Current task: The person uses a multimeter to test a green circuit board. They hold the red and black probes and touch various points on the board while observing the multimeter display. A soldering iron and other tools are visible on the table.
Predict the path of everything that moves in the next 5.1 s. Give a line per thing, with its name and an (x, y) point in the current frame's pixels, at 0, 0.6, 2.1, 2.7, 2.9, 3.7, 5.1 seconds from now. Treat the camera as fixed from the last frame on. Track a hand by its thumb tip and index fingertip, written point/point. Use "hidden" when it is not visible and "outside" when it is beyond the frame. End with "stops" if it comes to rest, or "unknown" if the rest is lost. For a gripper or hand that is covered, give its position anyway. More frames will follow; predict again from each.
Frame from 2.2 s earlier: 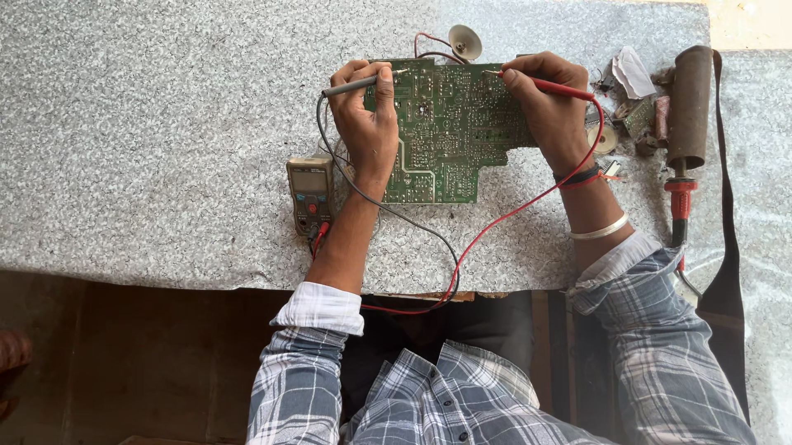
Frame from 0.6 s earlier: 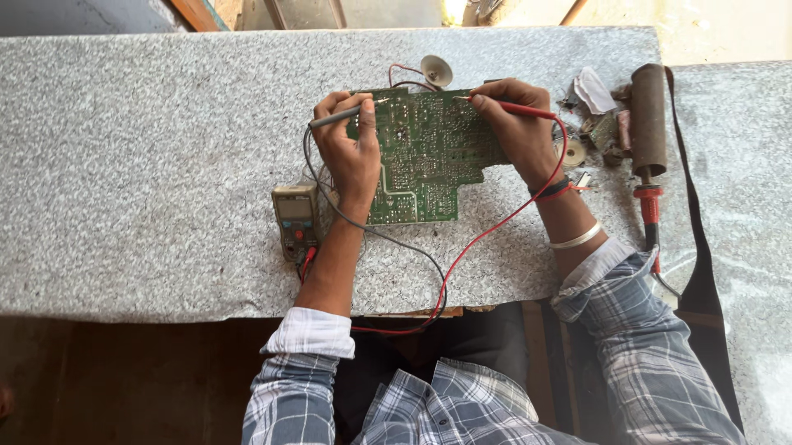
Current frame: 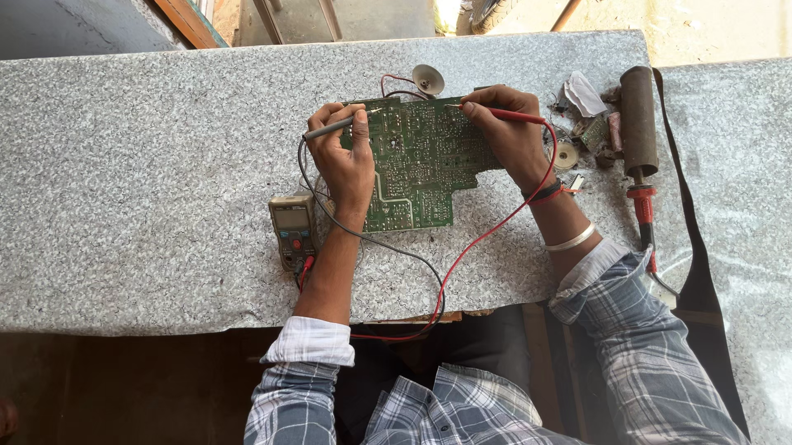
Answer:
right hand: (466, 107)/(463, 103) (479, 110)/(468, 114) (486, 109)/(470, 110) (485, 113)/(470, 116) (484, 113)/(471, 116) (479, 118)/(465, 122) (478, 119)/(463, 124)

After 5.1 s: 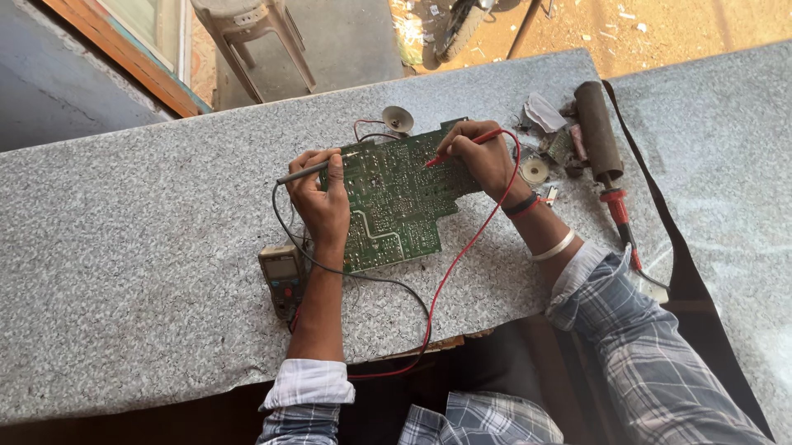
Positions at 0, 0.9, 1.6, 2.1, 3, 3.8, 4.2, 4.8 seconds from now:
red multimeter probe: (464, 147) (463, 147) (463, 142) (471, 131) (475, 139) stops
right hand: (452, 145)/(439, 152) (453, 147)/(440, 153) (453, 141)/(439, 147) (463, 131)/(436, 127) (451, 138)/(440, 142) (454, 137)/(445, 143) (452, 136)/(440, 139) (450, 139)/(437, 141)

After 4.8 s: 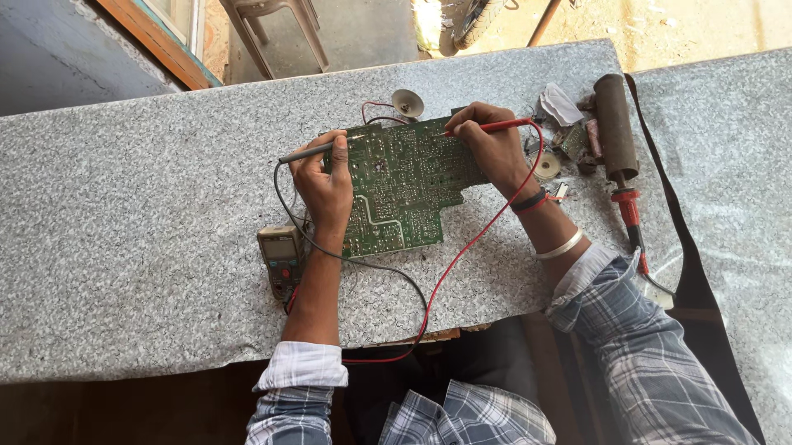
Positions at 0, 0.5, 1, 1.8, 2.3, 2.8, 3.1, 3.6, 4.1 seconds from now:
right hand: (461, 127)/(447, 129) (457, 128)/(444, 130) (457, 128)/(445, 129) (459, 127)/(447, 128) (461, 120)/(449, 122) (470, 122)/(462, 123) stops

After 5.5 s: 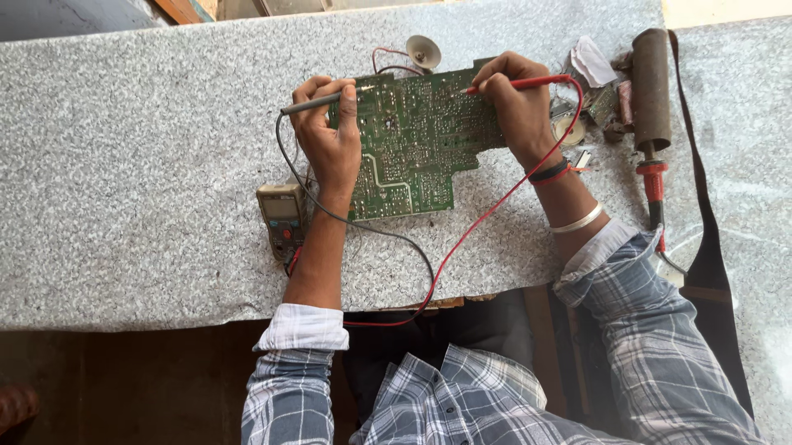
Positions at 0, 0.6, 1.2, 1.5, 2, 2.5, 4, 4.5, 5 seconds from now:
red multimeter probe: (515, 84) (518, 81) (527, 64) (487, 102) (470, 133) (460, 162) (477, 110) (414, 179) (415, 178)
right hand: (490, 83)/(479, 86) (489, 74)/(479, 76) (509, 42)/(497, 40) (460, 93)/(459, 88) (442, 134)/(441, 124) (441, 161)/(431, 163) (459, 98)/(451, 95) (394, 187)/(387, 171) (395, 186)/(386, 173)

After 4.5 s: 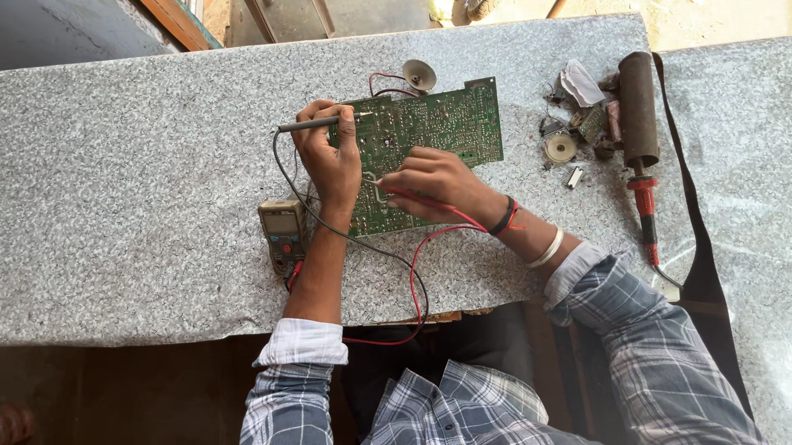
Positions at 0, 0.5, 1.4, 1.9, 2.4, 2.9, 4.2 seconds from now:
red multimeter probe: (412, 195) (413, 193) (486, 130) (466, 147) (524, 85) (531, 92) (536, 92)
right hand: (392, 203)/(386, 188) (393, 202)/(385, 189) (467, 124)/(460, 119) (449, 144)/(442, 139) (498, 74)/(494, 70) (506, 94)/(493, 105) (513, 94)/(497, 101)

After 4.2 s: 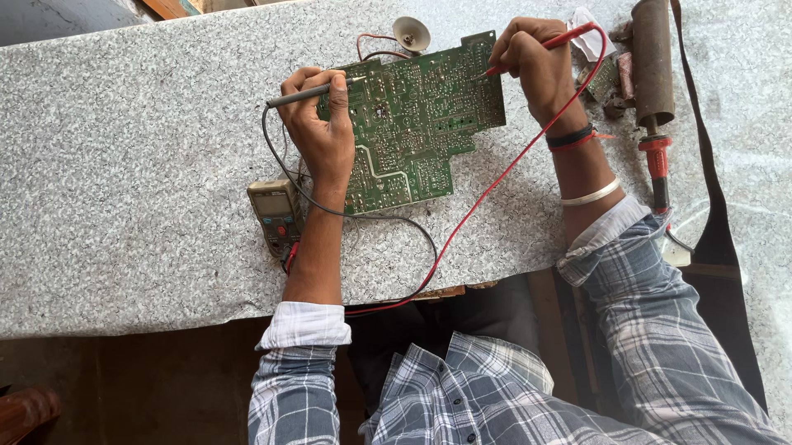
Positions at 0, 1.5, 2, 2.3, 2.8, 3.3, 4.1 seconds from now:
red multimeter probe: (540, 48) (526, 59) stops
grey-black multimeter probe: (306, 93) (334, 105) (329, 104) (329, 101) (326, 97) (329, 93) (344, 94)
left hand: (343, 79)/(346, 80) (374, 89)/(370, 86) (368, 87)/(366, 83) (370, 87)/(368, 90) (364, 83)/(359, 84) (366, 79)/(363, 83) (383, 85)/(378, 83)
right hand: (515, 51)/(497, 60) (498, 63)/(483, 73) (500, 61)/(484, 72) stops

